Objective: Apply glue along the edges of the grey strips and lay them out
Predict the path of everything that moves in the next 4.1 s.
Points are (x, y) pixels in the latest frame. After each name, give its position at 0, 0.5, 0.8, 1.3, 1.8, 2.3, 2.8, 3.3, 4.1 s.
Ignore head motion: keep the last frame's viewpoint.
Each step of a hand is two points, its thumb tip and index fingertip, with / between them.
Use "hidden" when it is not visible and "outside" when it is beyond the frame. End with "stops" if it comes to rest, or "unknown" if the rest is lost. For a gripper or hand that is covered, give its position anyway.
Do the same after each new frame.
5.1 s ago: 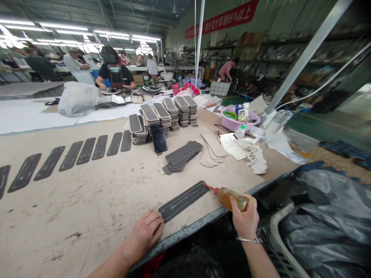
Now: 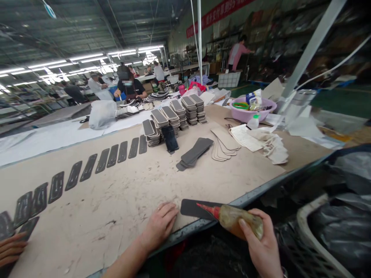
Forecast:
glue bottle with red nozzle: (237, 221) (242, 218) (223, 213) (203, 210) (226, 196) (245, 188) (213, 209) (210, 219) (232, 201)
grey strip: (208, 210) (206, 197) (200, 193) stops
left hand: (174, 216)/(180, 211) (186, 210)/(188, 206) (182, 214)/(183, 209) (180, 215)/(185, 212) stops
right hand: (242, 219)/(250, 213) (245, 216)/(254, 211) (227, 213)/(235, 207) (209, 211)/(212, 206) (229, 197)/(234, 195) (247, 186)/(257, 187) (218, 209)/(224, 203) (215, 218)/(219, 213) (235, 201)/(243, 198)

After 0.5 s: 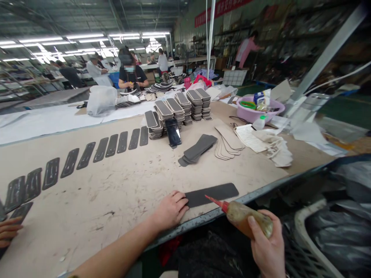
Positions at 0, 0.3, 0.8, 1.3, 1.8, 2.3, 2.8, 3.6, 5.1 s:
glue bottle with red nozzle: (246, 219) (228, 212) (208, 208) (230, 196) (250, 189) (218, 207) (215, 218) (237, 201) (247, 203)
grey strip: (211, 195) (205, 190) (205, 189) (205, 189) (206, 188) (205, 188) (205, 188) (206, 189) (208, 189)
left hand: (188, 207)/(190, 203) (184, 210)/(185, 205) (183, 211)/(188, 209) (181, 211)/(187, 208) (181, 210)/(187, 208) (183, 211)/(187, 208) (183, 211)/(188, 209) (182, 211)/(187, 208) (186, 208)/(189, 206)
right hand: (250, 217)/(258, 213) (232, 212)/(240, 207) (214, 209)/(217, 205) (234, 197)/(240, 195) (252, 187)/(262, 188) (223, 208)/(229, 203) (220, 217)/(224, 212) (241, 201)/(249, 198) (252, 200)/(259, 200)

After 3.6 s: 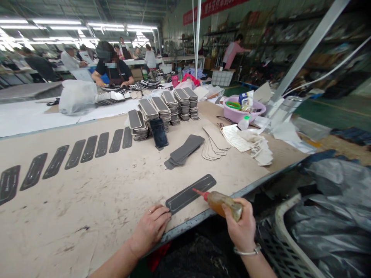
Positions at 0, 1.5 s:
glue bottle with red nozzle: (222, 205) (231, 206)
right hand: (225, 204)/(233, 201) (236, 203)/(242, 202)

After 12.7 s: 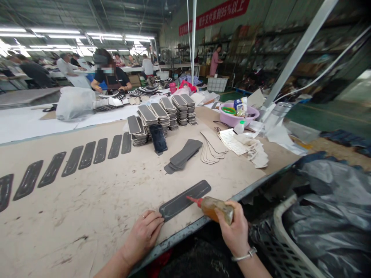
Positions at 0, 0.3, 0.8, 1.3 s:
glue bottle with red nozzle: (216, 209) (208, 210) (218, 207) (230, 191)
right hand: (219, 208)/(225, 205) (212, 209)/(216, 206) (223, 203)/(228, 201) (234, 188)/(239, 187)

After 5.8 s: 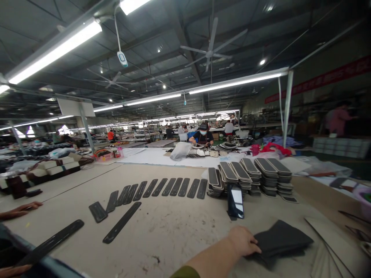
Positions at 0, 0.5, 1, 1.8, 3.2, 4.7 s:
grey strip: (281, 238) (285, 237) outside outside stops
left hand: (265, 251)/(260, 246) (257, 235)/(258, 234) outside outside outside outside

